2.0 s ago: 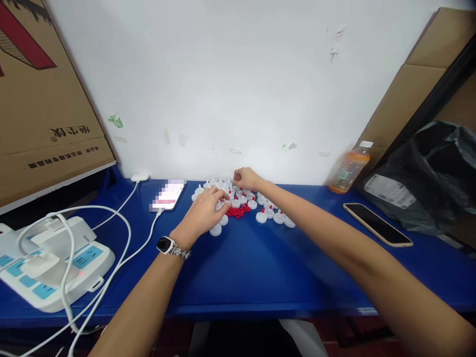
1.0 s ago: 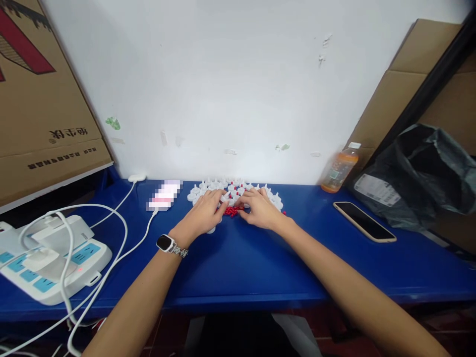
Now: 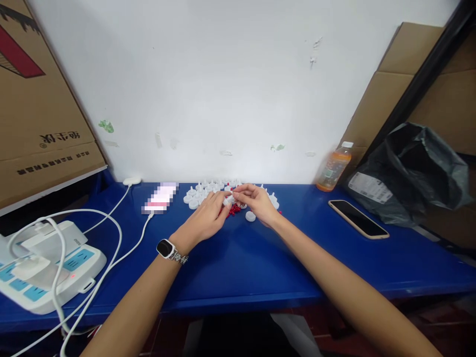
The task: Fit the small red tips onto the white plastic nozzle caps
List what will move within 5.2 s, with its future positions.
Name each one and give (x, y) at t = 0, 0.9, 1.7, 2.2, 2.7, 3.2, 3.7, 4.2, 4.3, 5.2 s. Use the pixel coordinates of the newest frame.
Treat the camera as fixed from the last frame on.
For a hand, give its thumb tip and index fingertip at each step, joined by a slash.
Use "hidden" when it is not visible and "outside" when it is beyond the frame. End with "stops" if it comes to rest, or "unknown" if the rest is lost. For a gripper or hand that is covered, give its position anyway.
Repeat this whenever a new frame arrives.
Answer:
white plastic nozzle cap: (229, 200) (236, 214) (246, 188) hidden hidden hidden hidden hidden hidden hidden
white plastic nozzle cap: hidden hidden hidden (230, 202) (225, 202) (230, 204) (231, 206) (232, 205) (231, 204) (224, 194)
small red tip: (233, 193) (236, 206) hidden hidden hidden hidden hidden hidden hidden hidden
left hand: (231, 205)/(234, 197) (233, 204)/(233, 188) (235, 207)/(237, 201) (235, 207)/(234, 199) (228, 206)/(227, 201) (233, 211)/(233, 208) (235, 211)/(234, 212) (236, 211)/(233, 213) (238, 210)/(234, 213) (219, 213)/(213, 214)
right hand: (234, 194)/(235, 194) (238, 206)/(242, 208) (247, 183)/(247, 184) (236, 193)/(234, 198) (233, 213)/(236, 215) (237, 196)/(238, 196) (236, 195)/(241, 198) (231, 195)/(239, 202) (232, 196)/(240, 200) (223, 187)/(222, 189)

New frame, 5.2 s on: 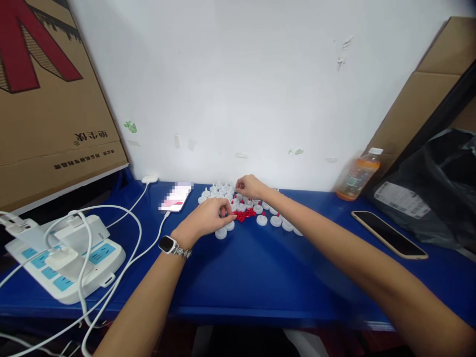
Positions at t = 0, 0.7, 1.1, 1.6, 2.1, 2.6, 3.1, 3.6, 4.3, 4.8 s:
white plastic nozzle cap: hidden (232, 206) (234, 207) (238, 207) (244, 206) (244, 207) (234, 204) (222, 197) (244, 207) (246, 206)
small red tip: hidden hidden hidden hidden hidden hidden (230, 238) (228, 232) (248, 201) (254, 196)
left hand: (235, 216)/(229, 217) (239, 210)/(238, 202) (239, 212)/(237, 210) (243, 211)/(241, 209) (249, 211)/(251, 200) (247, 211)/(245, 209) (237, 207)/(235, 206) (227, 200)/(226, 200) (248, 211)/(248, 204) (252, 213)/(250, 190)
right hand: (238, 190)/(237, 192) (236, 196)/(236, 201) (244, 223)/(244, 222) (249, 200)/(250, 202) (252, 196)/(255, 199) (246, 198)/(251, 202) (232, 240)/(237, 235) (231, 234)/(230, 233) (251, 200)/(255, 202) (255, 195)/(255, 200)

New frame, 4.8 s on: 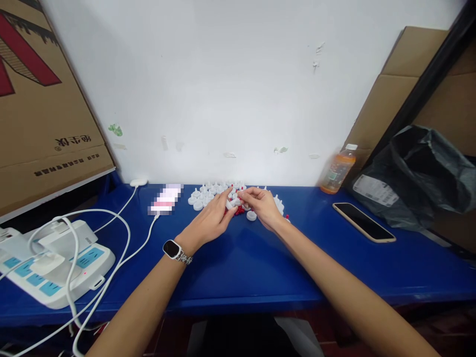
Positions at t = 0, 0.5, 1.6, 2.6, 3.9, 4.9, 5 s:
white plastic nozzle cap: (232, 203) (234, 203) (254, 205) hidden hidden hidden hidden
white plastic nozzle cap: hidden hidden hidden (233, 204) (234, 202) (241, 203) (244, 185)
small red tip: (238, 193) (237, 194) (254, 200) hidden hidden hidden hidden
small red tip: hidden hidden hidden hidden (240, 196) (243, 195) (249, 181)
left hand: (237, 209)/(235, 189) (239, 209)/(237, 187) (243, 208)/(243, 206) (240, 208)/(240, 200) (237, 209)/(237, 208) (244, 209)/(239, 181) (241, 206)/(233, 177)
right hand: (238, 193)/(240, 198) (236, 193)/(243, 201) (255, 202)/(255, 203) (239, 198)/(238, 203) (242, 198)/(243, 198) (245, 192)/(251, 197) (248, 180)/(253, 184)

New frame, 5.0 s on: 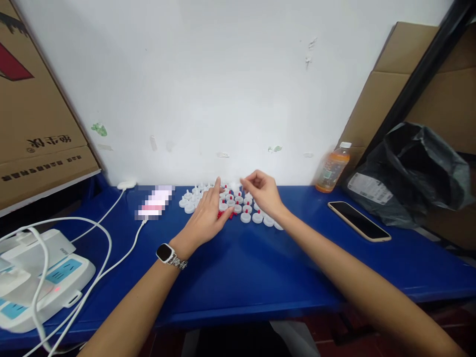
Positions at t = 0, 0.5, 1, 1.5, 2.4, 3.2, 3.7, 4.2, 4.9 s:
white plastic nozzle cap: hidden hidden hidden (215, 207) (225, 205) (227, 209) (233, 220) (242, 188) hidden
small red tip: hidden hidden hidden hidden (233, 202) (228, 201) (233, 212) (240, 181) hidden
left hand: (232, 208)/(224, 178) (227, 209)/(227, 196) (224, 207)/(226, 198) (226, 207)/(224, 190) (227, 209)/(230, 197) (233, 215)/(231, 190) (227, 208)/(224, 187) (223, 202)/(227, 194) (227, 208)/(226, 192)
right hand: (240, 180)/(245, 185) (233, 185)/(231, 186) (228, 182)/(229, 179) (225, 188)/(227, 193) (233, 202)/(233, 204) (227, 201)/(236, 206) (234, 213)/(237, 214) (240, 182)/(241, 182) (224, 190)/(225, 194)

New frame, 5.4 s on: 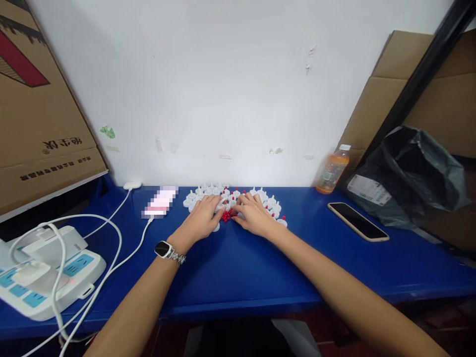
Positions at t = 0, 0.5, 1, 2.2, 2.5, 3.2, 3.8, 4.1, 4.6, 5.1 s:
white plastic nozzle cap: (222, 206) (228, 203) (231, 205) (229, 186) (226, 188) hidden hidden hidden hidden hidden
white plastic nozzle cap: hidden hidden hidden hidden hidden (218, 201) (224, 203) (227, 205) (226, 203) (227, 183)
small red tip: hidden hidden hidden hidden hidden hidden (232, 196) (229, 196) (227, 195) (228, 177)
left hand: (225, 208)/(225, 203) (228, 209)/(230, 205) (234, 213)/(236, 198) (220, 204)/(224, 197) (218, 203)/(221, 197) (220, 205)/(222, 200) (228, 208)/(230, 197) (232, 211)/(236, 199) (231, 208)/(223, 180) (222, 206)/(221, 194)
right hand: (233, 217)/(236, 215) (235, 200)/(235, 198) (234, 200)/(238, 203) (228, 180)/(229, 179) (227, 179)/(226, 178) (229, 216)/(230, 217) (232, 195)/(233, 198) (229, 197)/(233, 199) (226, 193)/(234, 196) (229, 179)/(226, 180)

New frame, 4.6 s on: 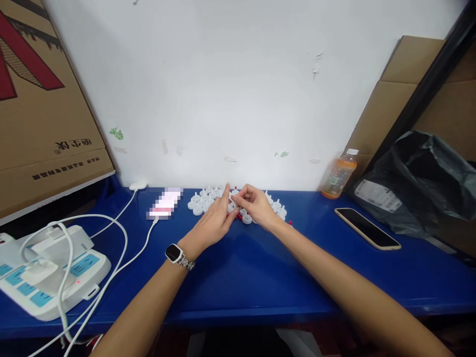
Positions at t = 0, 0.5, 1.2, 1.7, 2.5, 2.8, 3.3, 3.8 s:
white plastic nozzle cap: (232, 206) (232, 186) hidden hidden hidden hidden hidden hidden
white plastic nozzle cap: hidden hidden (218, 204) (224, 204) (231, 207) (233, 208) (230, 211) (222, 186)
small red tip: (233, 198) (232, 179) hidden hidden hidden hidden hidden hidden
small red tip: hidden hidden hidden (234, 215) (238, 199) (236, 200) (232, 201) (225, 180)
left hand: (237, 211)/(229, 183) (227, 210)/(226, 197) (224, 206)/(223, 196) (226, 206)/(229, 199) (237, 213)/(235, 210) (238, 215)/(240, 205) (238, 216)/(241, 200) (217, 204)/(217, 199)
right hand: (233, 196)/(240, 199) (234, 182)/(231, 182) (227, 182)/(227, 184) (233, 214)/(236, 217) (237, 199)/(238, 199) (238, 198)/(241, 203) (232, 201)/(240, 206) (226, 182)/(224, 184)

